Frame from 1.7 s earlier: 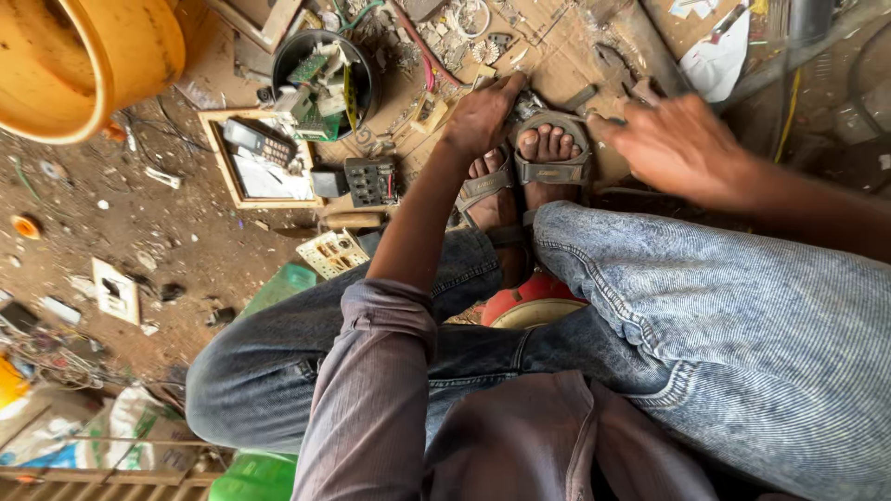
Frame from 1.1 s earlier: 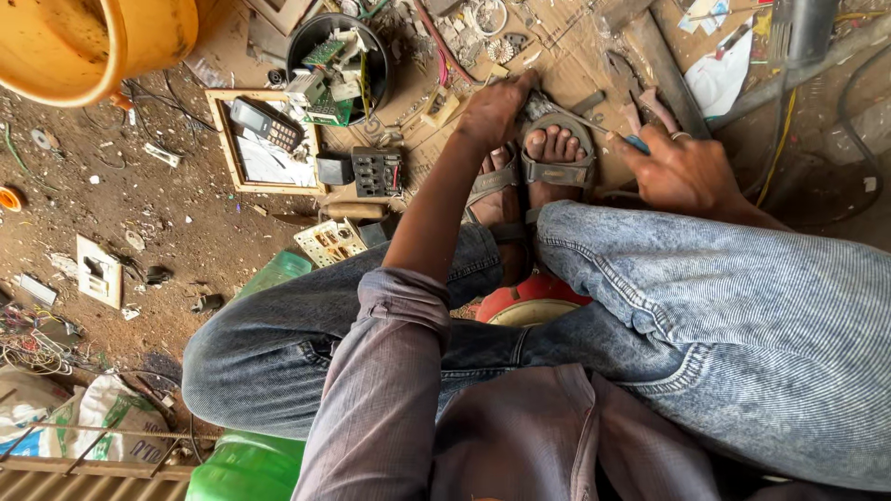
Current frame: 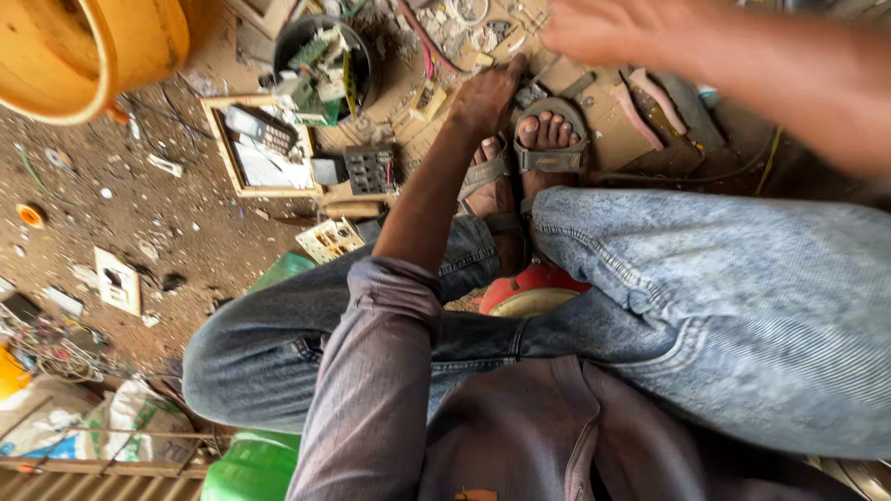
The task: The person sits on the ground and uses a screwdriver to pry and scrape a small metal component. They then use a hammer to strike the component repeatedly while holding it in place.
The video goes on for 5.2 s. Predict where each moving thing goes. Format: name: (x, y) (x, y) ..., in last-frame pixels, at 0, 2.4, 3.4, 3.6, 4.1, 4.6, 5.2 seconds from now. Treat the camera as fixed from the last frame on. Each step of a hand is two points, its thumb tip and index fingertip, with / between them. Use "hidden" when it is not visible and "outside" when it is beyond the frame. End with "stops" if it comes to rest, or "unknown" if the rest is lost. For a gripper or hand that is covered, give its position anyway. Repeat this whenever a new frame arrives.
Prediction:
small metal and black plastic component: (529, 95) (531, 101) (595, 70) (605, 81) (607, 84) (632, 99) (619, 101)
screwdriver with light blue handle: hidden (644, 23) (673, 8) (675, 18) (697, 13) (691, 29) (670, 53)
left hand: (497, 99)/(516, 58) (495, 115)/(515, 71) (592, 112)/(600, 49) (600, 125)/(607, 66) (605, 125)/(610, 61) (615, 136)/(623, 62) (598, 136)/(609, 76)
right hand: (612, 67)/(608, 56) (654, 29)/(666, 11) (629, 77)/(627, 52) (642, 66)/(639, 57) (643, 81)/(643, 49) (658, 73)/(646, 63) (655, 87)/(635, 70)

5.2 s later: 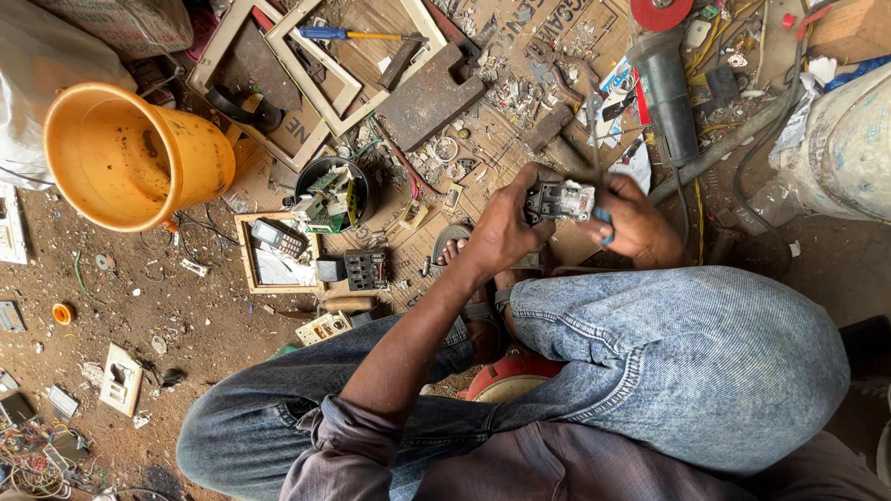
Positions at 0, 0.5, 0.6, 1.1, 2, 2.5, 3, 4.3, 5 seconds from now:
small metal and black plastic component: (562, 200) (562, 212) (561, 211) (559, 208) (507, 205) stops
screwdriver with light blue handle: (597, 170) (586, 161) (585, 162) (591, 159) (568, 182) (550, 221) stops
left hand: (546, 224)/(551, 181) (552, 234)/(558, 185) (552, 236)/(559, 187) (557, 236)/(564, 185) (503, 223)/(497, 190) stops
right hand: (590, 192)/(574, 180) (597, 201)/(569, 191) (598, 199)/(569, 191) (596, 190)/(569, 185) (571, 213)/(565, 192) (576, 243)/(563, 223) (578, 236)/(559, 217) (568, 242)/(561, 225) (578, 245)/(565, 225)

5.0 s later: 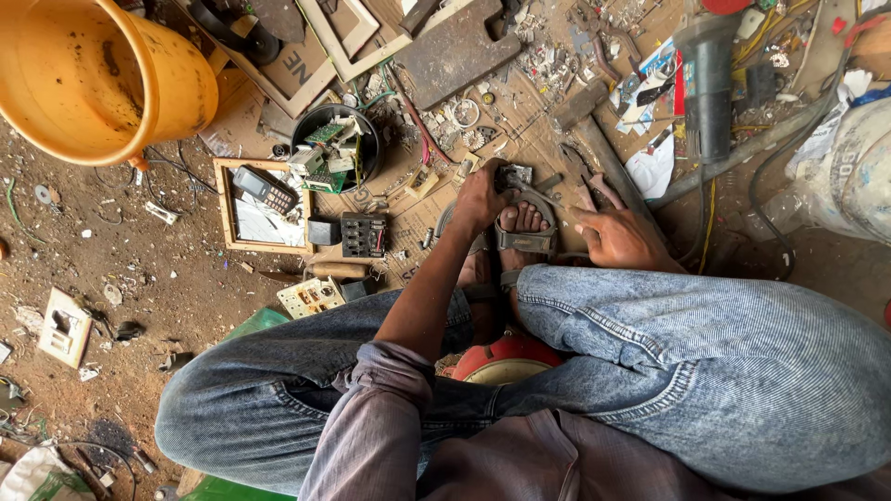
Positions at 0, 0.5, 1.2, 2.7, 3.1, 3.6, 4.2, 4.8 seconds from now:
screwdriver with light blue handle: (561, 206) (557, 207) (555, 206) (547, 222) (560, 211) stops
left hand: (513, 195)/(501, 162) (516, 195)/(502, 166) (515, 196)/(503, 168) (490, 162)/(497, 165) (490, 160)/(491, 166) (495, 162)/(493, 165) stops
right hand: (588, 230)/(575, 208) (583, 238)/(569, 212) (581, 238)/(567, 210) (554, 238)/(553, 212) (576, 243)/(570, 217) (571, 237)/(564, 212) stops

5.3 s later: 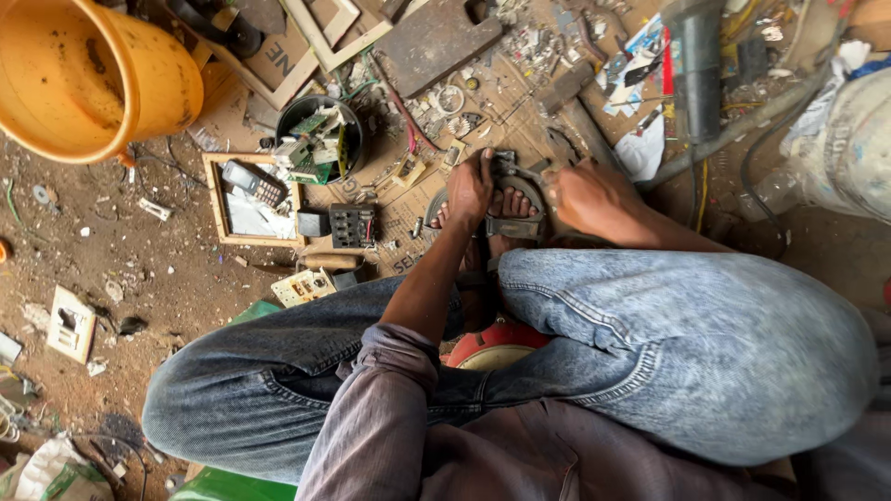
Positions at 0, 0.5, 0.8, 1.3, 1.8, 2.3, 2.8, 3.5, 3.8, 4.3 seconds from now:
small metal and black plastic component: (503, 160) (503, 152) (504, 157) (486, 164) (492, 163) (497, 139) (523, 101) (496, 112) (468, 117) (458, 130)
screwdriver with light blue handle: (537, 173) (537, 176) (539, 179) (554, 186) (546, 191) (575, 221) hidden hidden hidden hidden
pliers with pink handles: (571, 153) (571, 153) (571, 153) (571, 153) (571, 153) (571, 153) (571, 167) (884, 152) (800, 281) (539, 283)
left hand: (488, 150)/(489, 154) (494, 142)/(489, 154) (496, 145)/(488, 157) (467, 147)/(470, 152) (468, 146)/(471, 154) (475, 128)/(487, 149) (493, 89)/(515, 91) (451, 88)/(517, 67) (420, 114)/(438, 84) (443, 151)/(436, 99)
right hand: (559, 191)/(562, 197) (554, 185)/(556, 185) (556, 178)/(563, 174) (554, 198)/(551, 181) (558, 206)/(554, 189) (572, 225)/(583, 215) (578, 197)/(586, 183) (817, 178)/(814, 99) (757, 219)/(741, 185) (659, 228)/(656, 147)

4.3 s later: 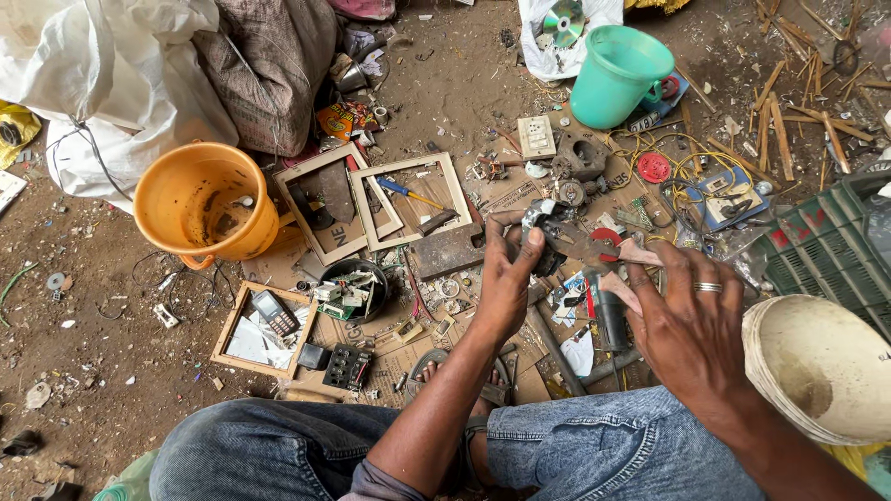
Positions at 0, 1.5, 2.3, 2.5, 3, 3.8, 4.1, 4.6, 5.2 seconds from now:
small metal and black plastic component: (542, 231) (521, 251) (538, 247) (538, 249) (528, 250) (528, 254) (529, 254) (516, 257) (529, 260)
pliers with pink handles: (613, 263) (560, 305) (579, 285) (573, 281) (575, 276) (568, 282) (567, 282) (551, 291) (557, 313)
left hand: (537, 234)/(528, 218) (510, 256)/(517, 222) (532, 232)/(549, 240) (533, 230)/(549, 238) (509, 224)/(537, 238) (510, 230)/(540, 224) (512, 229)/(539, 221) (497, 233)/(527, 232) (476, 250)/(547, 239)
right hand: (633, 312)/(636, 260) (602, 315)/(568, 332) (595, 330)/(585, 323) (597, 322)/(589, 307) (612, 322)/(609, 293) (584, 325)/(569, 308) (585, 317)/(573, 313) (581, 316)/(556, 316) (602, 331)/(579, 371)

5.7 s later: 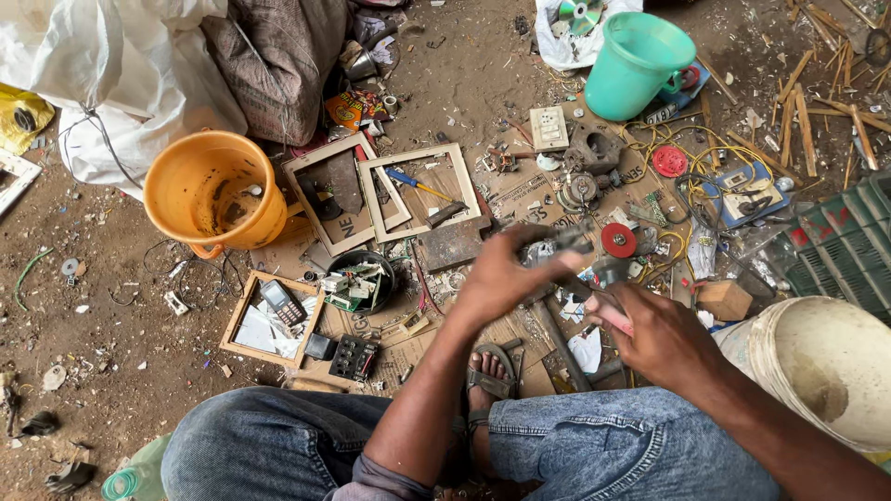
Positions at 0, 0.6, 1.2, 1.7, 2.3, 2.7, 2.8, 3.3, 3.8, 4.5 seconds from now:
small metal and black plastic component: (554, 249) (543, 249) (538, 249) (514, 248) (526, 238) (508, 244) (497, 240) (501, 237) (518, 240) (531, 266)
pliers with pink handles: (592, 299) (575, 296) (572, 304) (562, 312) (568, 305) (572, 284) (580, 277) (582, 276) (577, 279) (578, 312)
left hand: (560, 254)/(548, 234) (553, 267)/(546, 224) (562, 254)/(546, 249) (515, 260)/(539, 247) (523, 230)/(534, 235) (478, 204)/(518, 225) (468, 201)/(512, 218) (471, 205)/(517, 215) (502, 216)/(533, 226) (534, 273)/(546, 248)
right hand: (607, 325)/(607, 299) (581, 326)/(580, 311) (577, 329)/(578, 321) (587, 333)/(569, 355) (579, 334)/(569, 322) (612, 325)/(609, 285) (607, 319)/(602, 285) (621, 319)/(610, 282) (623, 310)/(615, 280) (588, 339)/(589, 353)

